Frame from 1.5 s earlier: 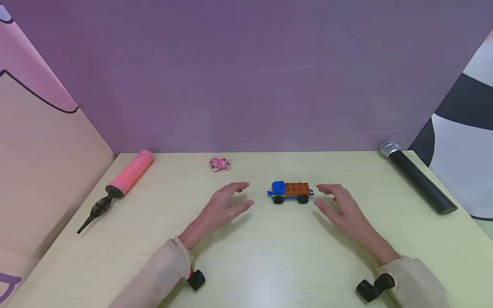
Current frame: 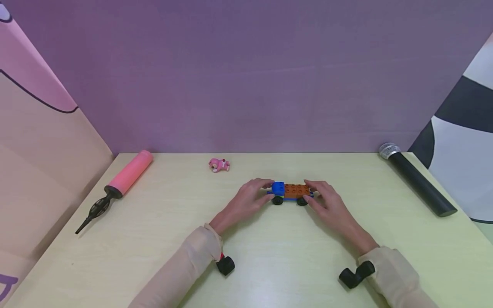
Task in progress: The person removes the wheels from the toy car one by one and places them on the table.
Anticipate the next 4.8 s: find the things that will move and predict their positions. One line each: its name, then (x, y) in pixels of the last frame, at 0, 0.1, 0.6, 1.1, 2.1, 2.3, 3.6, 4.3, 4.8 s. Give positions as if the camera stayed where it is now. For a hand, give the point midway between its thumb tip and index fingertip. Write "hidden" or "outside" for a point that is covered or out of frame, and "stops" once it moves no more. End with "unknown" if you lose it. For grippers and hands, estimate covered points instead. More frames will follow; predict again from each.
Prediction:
blue and orange toy car: (290, 192) (290, 192) (290, 191) (287, 188) (275, 205) stops
black toy wheel: (302, 202) (302, 202) (301, 202) (299, 200) hidden hidden hidden (288, 195) (289, 194)
black toy wheel: (277, 201) (277, 201) (276, 200) (272, 196) hidden hidden (279, 221) (283, 224) (286, 223)
left hand: (282, 188) (282, 187) (282, 187) (278, 184) (290, 195) (291, 198) (287, 191) stops
right hand: (312, 188) (312, 188) (310, 189) (311, 188) (296, 205) (294, 205) (296, 192) stops

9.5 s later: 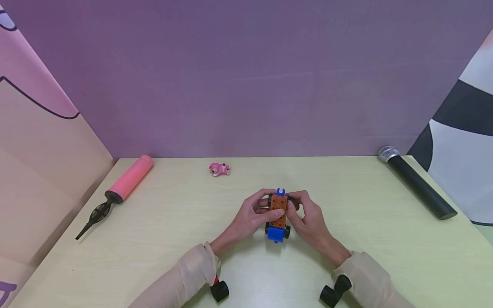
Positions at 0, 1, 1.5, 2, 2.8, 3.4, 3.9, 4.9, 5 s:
black toy wheel: (291, 200) (288, 200) (290, 199) (294, 193) (302, 191) (307, 188) stops
right hand: (295, 199) (292, 199) (293, 195) (298, 188) (307, 190) (312, 188) stops

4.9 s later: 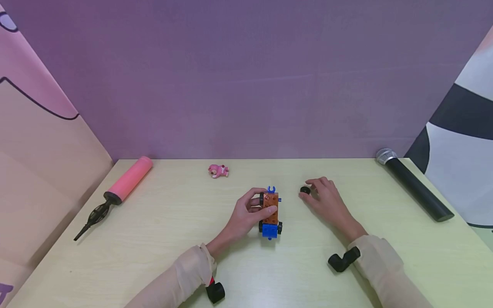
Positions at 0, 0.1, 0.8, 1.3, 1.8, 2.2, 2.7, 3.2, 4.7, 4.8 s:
blue and orange toy car: (270, 214) (271, 214) (270, 208) (270, 204) (274, 198) (273, 198) (271, 197) (274, 200) stops
black toy wheel: (280, 228) (280, 228) (281, 221) (281, 217) (284, 211) (283, 211) (282, 210) (284, 214) stops
left hand: (281, 198) (281, 198) (277, 189) (275, 187) (285, 200) (284, 201) (283, 201) (285, 203) stops
right hand: (311, 187) (313, 187) (291, 211) (289, 210) (292, 206) (290, 205) (289, 206) (290, 210) (288, 213) (289, 214)

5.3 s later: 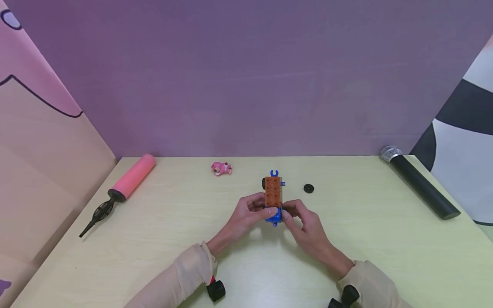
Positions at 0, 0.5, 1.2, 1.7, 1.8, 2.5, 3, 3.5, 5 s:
black toy wheel: (285, 212) (288, 215) (285, 212) (289, 213) (289, 213) (288, 213) (285, 213) (292, 209) (312, 203)
right hand: (290, 208) (292, 212) (290, 209) (293, 212) (293, 212) (292, 211) (292, 209) (295, 206) (315, 203)

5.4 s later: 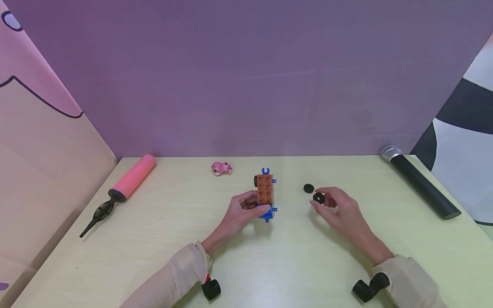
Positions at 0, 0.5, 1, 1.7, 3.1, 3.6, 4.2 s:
black toy wheel: (319, 198) (324, 192) (326, 190) stops
right hand: (322, 198) (326, 192) (327, 190) (327, 186) (326, 186) (328, 186) (288, 212)

